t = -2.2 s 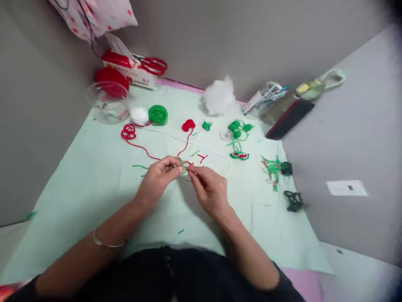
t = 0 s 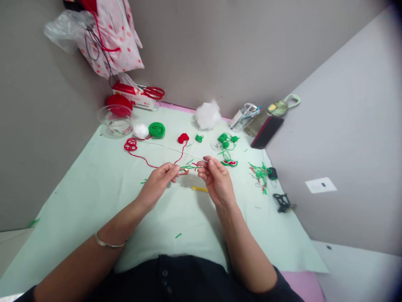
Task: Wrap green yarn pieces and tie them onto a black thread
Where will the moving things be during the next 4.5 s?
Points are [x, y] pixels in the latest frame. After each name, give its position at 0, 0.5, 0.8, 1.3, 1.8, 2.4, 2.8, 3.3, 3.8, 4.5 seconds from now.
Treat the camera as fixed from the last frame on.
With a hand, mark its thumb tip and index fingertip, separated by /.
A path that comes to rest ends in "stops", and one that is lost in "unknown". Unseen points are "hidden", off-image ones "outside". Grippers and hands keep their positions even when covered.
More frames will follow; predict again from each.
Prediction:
small crocheted watermelon slice: [227, 163] [227, 163] [227, 163] [227, 163] [227, 163] [226, 165] [201, 187] [188, 184] [190, 183] [185, 181]
green yarn strand: [188, 168] [183, 192] [198, 177] [222, 183] hidden hidden hidden [203, 188] [204, 189] [209, 193]
metal yarn needle: [204, 161] [209, 164] [212, 166] [271, 158] hidden hidden hidden [198, 175] [199, 174] [203, 177]
left hand: [179, 166]/[178, 176] [191, 181]/[191, 185] [192, 184]/[189, 187] [197, 191]/[195, 202] [206, 210]/[204, 211] [207, 195]/[205, 193] [205, 192]/[198, 185] [193, 186]/[191, 178] [191, 181]/[187, 181] [186, 174]/[180, 179]
right hand: [209, 160]/[204, 159] [192, 174]/[190, 171] [216, 164]/[213, 163] [269, 160]/[264, 158] [255, 157]/[248, 151] [232, 165]/[228, 164] [203, 185]/[201, 183] [207, 179]/[199, 175] [207, 179]/[201, 173] [212, 181]/[205, 175]

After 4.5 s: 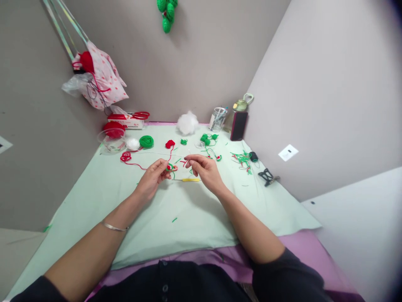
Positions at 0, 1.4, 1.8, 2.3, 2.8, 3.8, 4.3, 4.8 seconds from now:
small crocheted watermelon slice: [170, 167] [173, 169] [171, 170] [175, 166] [177, 170] [176, 171] [175, 167] [177, 171]
green yarn strand: [191, 172] [190, 174] [191, 172] [182, 171] hidden hidden [173, 181] [177, 182]
left hand: [169, 161]/[167, 169] [172, 163]/[171, 170] [173, 163]/[172, 170] [173, 165]/[173, 166] [180, 172]/[179, 170] [179, 171]/[180, 170] [177, 169]/[176, 167] [181, 172]/[180, 171]
right hand: [190, 161]/[185, 160] [188, 164]/[183, 162] [190, 162]/[185, 160] [182, 168]/[181, 162] [181, 169]/[181, 169] [180, 173]/[179, 172] [181, 175]/[180, 179] [180, 172]/[181, 172]

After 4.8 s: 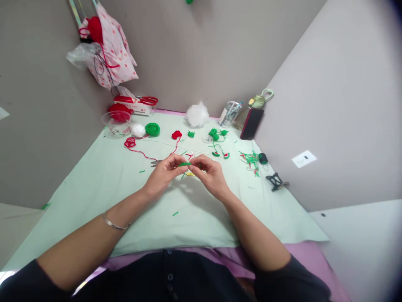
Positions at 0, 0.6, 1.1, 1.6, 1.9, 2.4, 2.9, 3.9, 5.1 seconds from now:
small crocheted watermelon slice: [185, 164] [187, 167] [190, 169] [191, 173] [190, 168] [187, 166] [185, 164] [184, 165] [186, 170]
green yarn strand: [183, 176] [187, 178] [190, 180] [189, 184] [188, 181] [182, 183] [197, 184] [187, 183] [188, 179]
metal yarn needle: hidden [200, 162] [199, 164] [194, 170] hidden hidden hidden [199, 172] hidden
left hand: [188, 166]/[187, 165] [190, 169]/[191, 168] [191, 169]/[192, 169] [191, 172]/[193, 174] [190, 168]/[192, 169] [188, 166]/[188, 167] [187, 165]/[186, 164] [184, 164]/[181, 161] [190, 171]/[185, 168]
right hand: [188, 166]/[188, 167] [206, 163]/[200, 163] [205, 162]/[199, 165] [201, 167]/[195, 169] [197, 169]/[189, 166] [192, 179]/[188, 180] [220, 209]/[219, 207] [204, 172]/[199, 173] [191, 174]/[186, 168]

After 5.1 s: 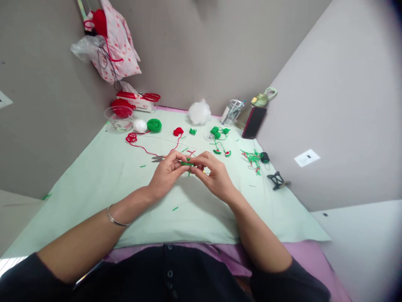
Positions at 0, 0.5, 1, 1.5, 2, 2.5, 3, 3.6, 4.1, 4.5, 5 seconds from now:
green yarn strand: [189, 174] [191, 172] [192, 169] [195, 171] [200, 167] [198, 167] [197, 169] [195, 171] [194, 169] [193, 167] [213, 155]
metal yarn needle: hidden hidden [194, 158] [198, 152] [201, 157] [199, 158] [197, 162] [195, 162] [217, 153] [237, 145] [266, 133]
left hand: [191, 166]/[186, 163] [189, 165]/[186, 163] [188, 164]/[185, 163] [188, 162]/[181, 155] [192, 166]/[193, 162] [191, 164]/[192, 162] [191, 166]/[194, 164] [193, 166]/[192, 164] [192, 168]/[188, 168] [190, 170]/[185, 168] [188, 172]/[185, 171]
right hand: [192, 169]/[187, 163] [194, 165]/[192, 163] [196, 164]/[194, 167] [198, 162]/[198, 165] [206, 157]/[200, 158] [206, 157]/[198, 159] [205, 159]/[196, 161] [200, 161]/[195, 160] [193, 168]/[186, 167] [209, 156]/[207, 160] [263, 136]/[260, 139]

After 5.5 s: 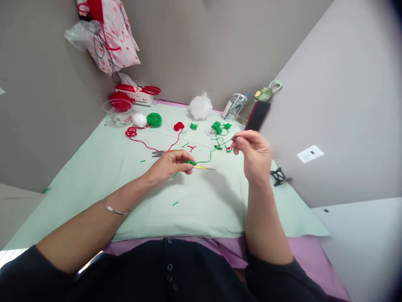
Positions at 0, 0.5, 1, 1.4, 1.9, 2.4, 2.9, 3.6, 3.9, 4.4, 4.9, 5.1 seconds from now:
green yarn strand: [210, 156] [204, 153] [202, 155] [198, 165] [192, 152] [191, 153] [195, 161] [217, 149] [208, 171] [202, 173] [201, 176] [200, 177]
metal yarn needle: [231, 140] [200, 161] [201, 161] [198, 163] [196, 159] hidden hidden [265, 128] [210, 149] [201, 161] stops
right hand: [237, 138]/[236, 137] [207, 159]/[201, 161] [208, 159]/[201, 160] [205, 161]/[199, 164] [199, 160]/[196, 157] [197, 167]/[190, 162] [200, 159]/[199, 160] [269, 130]/[259, 132] [216, 149]/[214, 151] [208, 159]/[202, 161] stops

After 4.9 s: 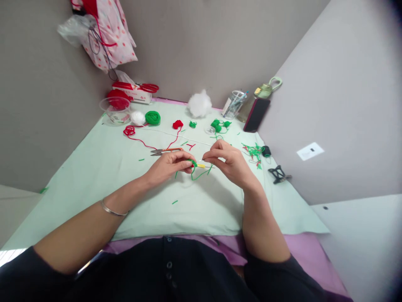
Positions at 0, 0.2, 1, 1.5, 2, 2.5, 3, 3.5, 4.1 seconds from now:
green yarn strand: [200, 174] [199, 176] [197, 177] [192, 177] [197, 164] [214, 149] [204, 159] [201, 163] [200, 163]
metal yarn needle: [200, 160] [199, 162] [198, 163] [207, 154] [218, 145] [259, 126] [205, 153] [200, 159] [199, 160]
left hand: [194, 163]/[196, 164] [194, 164]/[196, 165] [195, 164]/[196, 166] [192, 161]/[192, 165] [193, 171]/[187, 169] [192, 169]/[189, 166] [193, 161]/[194, 160] [193, 162]/[196, 162] [194, 162]/[197, 162]
right hand: [207, 157]/[201, 160] [206, 159]/[201, 162] [204, 160]/[199, 162] [196, 166]/[190, 164] [217, 145]/[215, 147] [263, 126]/[261, 131] [210, 153]/[205, 154] [207, 157]/[201, 159] [207, 158]/[201, 160]

